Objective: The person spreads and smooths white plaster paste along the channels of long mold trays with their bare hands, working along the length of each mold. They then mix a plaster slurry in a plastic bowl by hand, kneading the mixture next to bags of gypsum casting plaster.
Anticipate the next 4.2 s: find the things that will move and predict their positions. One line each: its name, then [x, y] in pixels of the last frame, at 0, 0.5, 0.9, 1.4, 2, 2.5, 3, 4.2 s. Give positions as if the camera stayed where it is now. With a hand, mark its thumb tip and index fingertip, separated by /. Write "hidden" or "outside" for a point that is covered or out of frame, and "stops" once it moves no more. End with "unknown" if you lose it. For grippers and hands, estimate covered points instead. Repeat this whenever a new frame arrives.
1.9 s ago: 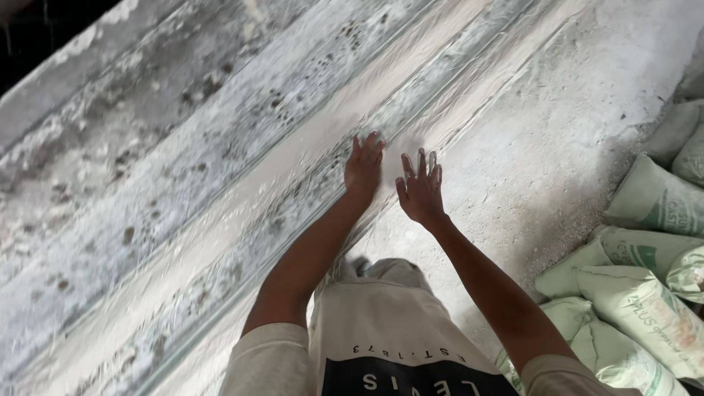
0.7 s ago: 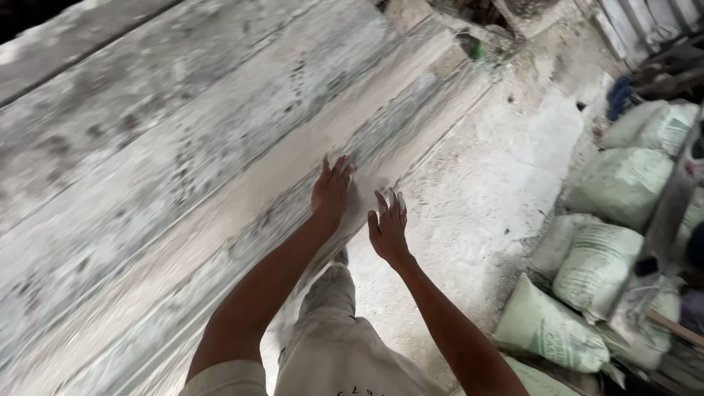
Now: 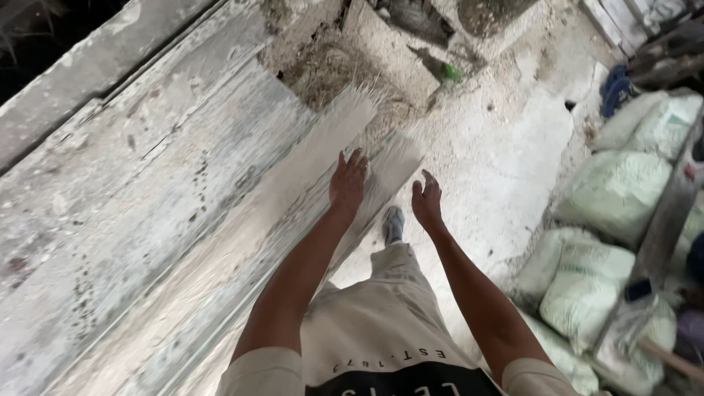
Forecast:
left hand: [357, 184]/[366, 164] [414, 123]/[420, 116] [400, 115]/[416, 91] [357, 196]/[345, 188] [355, 210]/[338, 201] [384, 184]/[364, 168] [414, 171]/[390, 141] [381, 170]/[375, 165]
right hand: [415, 181]/[424, 169] [419, 124]/[425, 96] [420, 105]/[413, 97] [398, 139]/[387, 136] [374, 182]/[359, 159] [391, 138]/[384, 119] [387, 136]/[387, 141] [395, 161]/[388, 157]

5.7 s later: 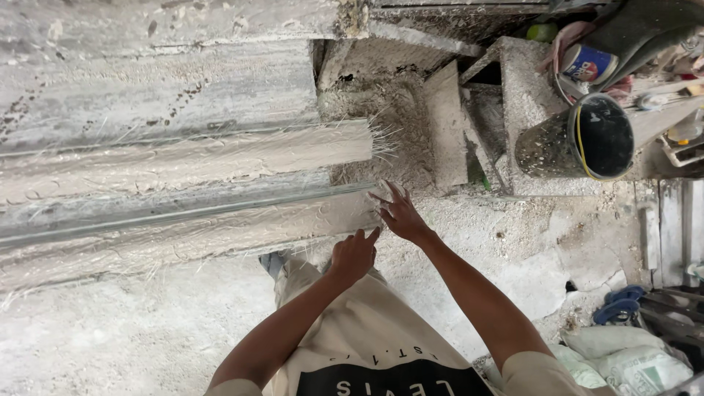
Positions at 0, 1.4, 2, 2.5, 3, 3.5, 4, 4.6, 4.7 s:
left hand: [373, 250]/[378, 228] [282, 258]/[257, 244] [213, 264]/[181, 257] [262, 257]/[242, 245] [260, 253]/[237, 244] [211, 249]/[193, 246] [183, 260]/[155, 251] [148, 262]/[127, 254] [141, 266]/[116, 256]
right hand: [380, 210]/[370, 195] [260, 241]/[230, 220] [224, 230]/[199, 199] [231, 219]/[229, 208] [241, 240]/[212, 215] [197, 244]/[165, 224] [160, 246]/[120, 227] [127, 246]/[93, 226] [113, 252]/[78, 228]

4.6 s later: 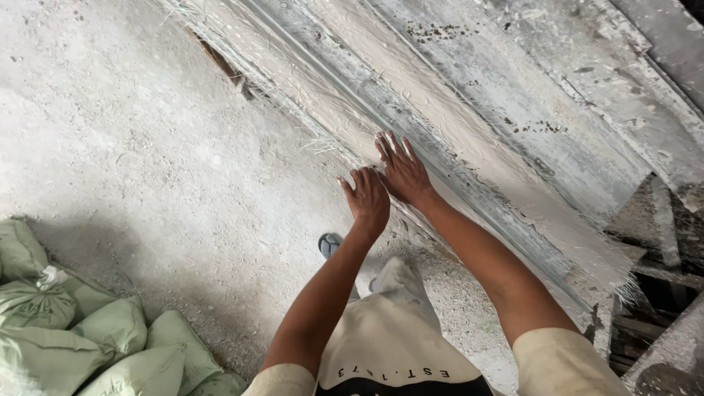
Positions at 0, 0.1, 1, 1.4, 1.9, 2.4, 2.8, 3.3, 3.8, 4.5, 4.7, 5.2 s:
left hand: [377, 193]/[368, 173] [369, 190]/[360, 166] [328, 159]/[334, 146] [300, 133]/[295, 111] [228, 57]/[227, 51] [254, 91]/[265, 79] [220, 70]/[215, 46] [156, 0]/outside [156, 6]/outside outside outside outside
right hand: [378, 170]/[379, 138] [368, 165]/[371, 132] [362, 165]/[362, 130] [305, 111]/[300, 74] [226, 41]/[223, 3] [282, 89]/[287, 56] [239, 54]/[234, 15] outside [192, 8]/outside outside outside outside

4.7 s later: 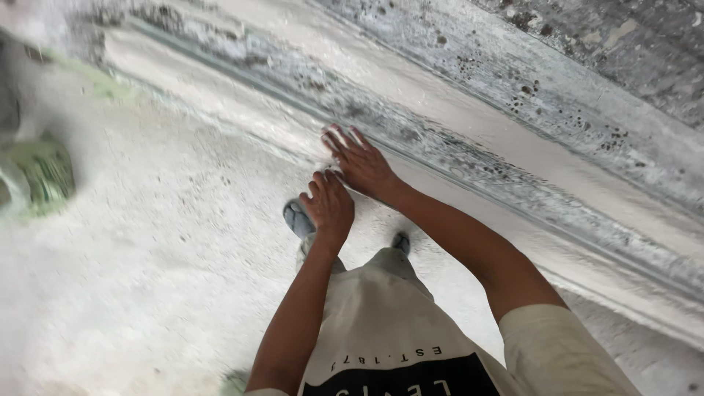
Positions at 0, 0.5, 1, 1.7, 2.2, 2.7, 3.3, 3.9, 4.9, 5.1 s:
wad of plaster-soaked white fibers: hidden hidden hidden hidden [54, 29] [149, 71] [346, 191] [263, 7] [300, 33] [306, 51]
left hand: [336, 188]/[325, 171] [264, 119]/[265, 128] [302, 180]/[295, 158] [203, 125]/[190, 107] [60, 29]/[59, 16] [168, 104]/[157, 77] [308, 192]/[320, 178] outside/[246, 17] outside outside
right hand: [330, 169]/[325, 135] [297, 151]/[291, 112] [327, 167]/[317, 133] [195, 104]/[176, 61] [134, 64]/[122, 13] [349, 152]/[347, 152] [372, 198]/[371, 184] [284, 42]/[291, 34] [296, 23]/[298, 29] [303, 48]/[300, 50]

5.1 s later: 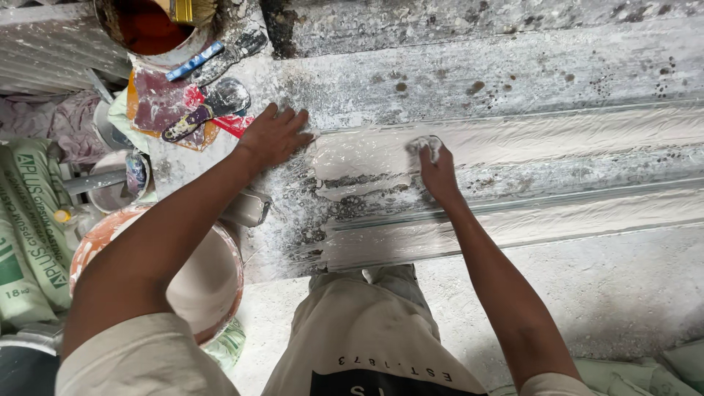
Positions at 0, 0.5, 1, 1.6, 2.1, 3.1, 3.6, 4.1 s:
wad of plaster-soaked white fibers: [426, 145] [483, 163] [561, 183] [687, 192] outside outside outside outside
left hand: [295, 144]/[309, 137] [396, 138]/[417, 130] [528, 124]/[545, 113] [656, 112]/[665, 104] outside outside outside outside
right hand: [424, 146]/[416, 145] [478, 161]/[474, 165] [558, 179]/[551, 177] [682, 189]/[675, 188] outside outside outside outside

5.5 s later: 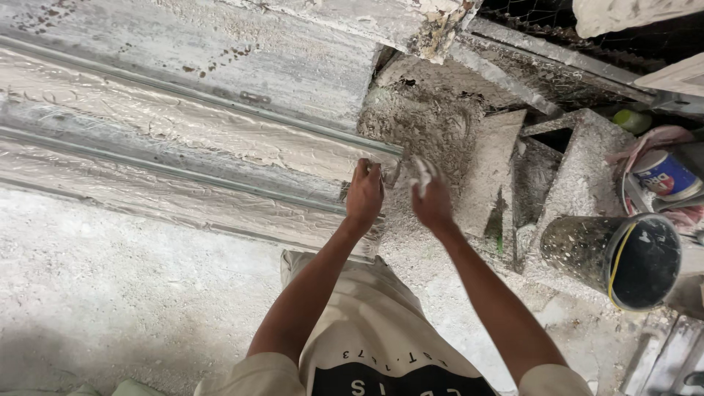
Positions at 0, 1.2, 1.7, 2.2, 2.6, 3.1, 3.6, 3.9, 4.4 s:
wad of plaster-soaked white fibers: [421, 173] [407, 170] hidden hidden hidden hidden hidden hidden hidden
left hand: [377, 177]/[378, 165] [381, 193]/[374, 173] [371, 214]/[364, 200] [354, 208]/[344, 192] [352, 198]/[334, 181] [301, 176]/[288, 165] [259, 164]/[237, 147] [231, 158]/[212, 141] [223, 154]/[209, 138]
right hand: [414, 181]/[421, 160] [395, 171]/[403, 162] [381, 194]/[378, 155] [349, 158]/[344, 127] [365, 186]/[355, 149] [294, 156]/[274, 127] [236, 141]/[212, 112] [208, 131]/[181, 102] [209, 130]/[178, 102]

